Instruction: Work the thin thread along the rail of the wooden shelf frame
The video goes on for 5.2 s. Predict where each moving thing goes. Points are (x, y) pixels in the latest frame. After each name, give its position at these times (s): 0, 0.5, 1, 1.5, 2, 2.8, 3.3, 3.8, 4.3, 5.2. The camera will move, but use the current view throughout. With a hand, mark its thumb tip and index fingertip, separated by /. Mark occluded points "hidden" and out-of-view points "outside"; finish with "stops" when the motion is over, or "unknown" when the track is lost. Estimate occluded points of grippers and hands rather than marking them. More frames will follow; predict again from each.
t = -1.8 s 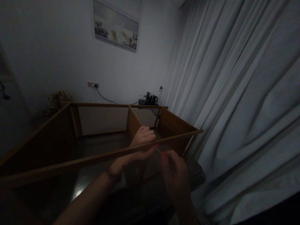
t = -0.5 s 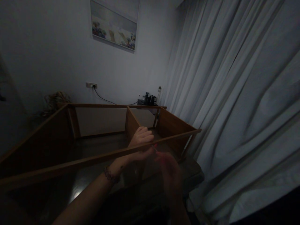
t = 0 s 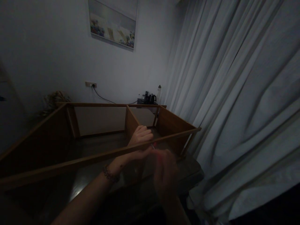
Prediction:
right hand: (160, 157)/(151, 154) (159, 156)/(154, 162) (164, 160)/(161, 156) (169, 152)/(159, 160) (157, 158)/(151, 163) (161, 159)/(160, 154) (169, 150)/(158, 161) (159, 160)/(152, 154) (161, 154)/(157, 154) (164, 160)/(157, 156)

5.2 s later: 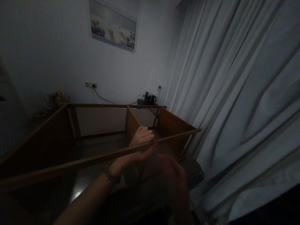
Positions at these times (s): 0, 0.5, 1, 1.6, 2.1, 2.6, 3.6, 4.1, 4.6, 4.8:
right hand: (164, 160)/(157, 157) (165, 158)/(165, 148) (166, 156)/(159, 159) (162, 160)/(164, 154) (171, 156)/(163, 155) (168, 153)/(160, 162) (161, 162)/(157, 153) (164, 165)/(163, 151) (167, 167)/(159, 154) (168, 169)/(158, 155)

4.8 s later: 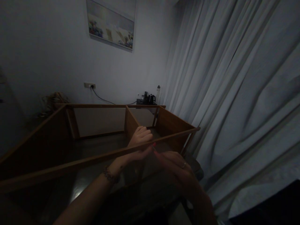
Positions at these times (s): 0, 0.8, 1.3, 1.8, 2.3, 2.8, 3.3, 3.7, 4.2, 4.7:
right hand: (166, 167)/(157, 154) (165, 154)/(161, 142) (165, 159)/(161, 152) (164, 156)/(166, 140) (159, 164)/(156, 154) (166, 152)/(161, 142) (165, 158)/(163, 154) (162, 154)/(157, 168) (161, 163)/(158, 155) (163, 154)/(161, 153)

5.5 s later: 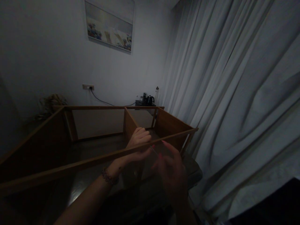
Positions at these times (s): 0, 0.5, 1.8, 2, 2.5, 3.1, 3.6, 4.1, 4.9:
right hand: (161, 157)/(163, 144) (159, 163)/(155, 157) (165, 156)/(165, 149) (160, 158)/(160, 152) (161, 157)/(157, 151) (160, 158)/(157, 159) (167, 151)/(172, 142) (163, 158)/(164, 149) (157, 161)/(153, 155)

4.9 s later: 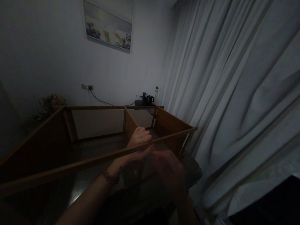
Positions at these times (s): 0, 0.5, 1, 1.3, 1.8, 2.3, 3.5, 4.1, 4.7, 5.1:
right hand: (157, 160)/(154, 154) (162, 150)/(157, 143) (161, 156)/(161, 145) (157, 155)/(151, 149) (157, 160)/(156, 151) (155, 158)/(152, 156) (160, 156)/(155, 161) (160, 158)/(155, 159) (160, 157)/(158, 161) (161, 158)/(158, 161)

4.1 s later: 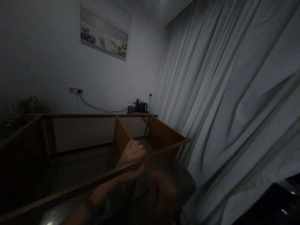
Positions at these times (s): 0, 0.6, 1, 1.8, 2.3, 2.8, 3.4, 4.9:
right hand: (154, 178)/(149, 179) (155, 178)/(152, 181) (156, 178)/(152, 180) (157, 173)/(149, 185) (150, 172)/(152, 189) (144, 173)/(148, 192) (154, 177)/(150, 184) (156, 173)/(145, 179)

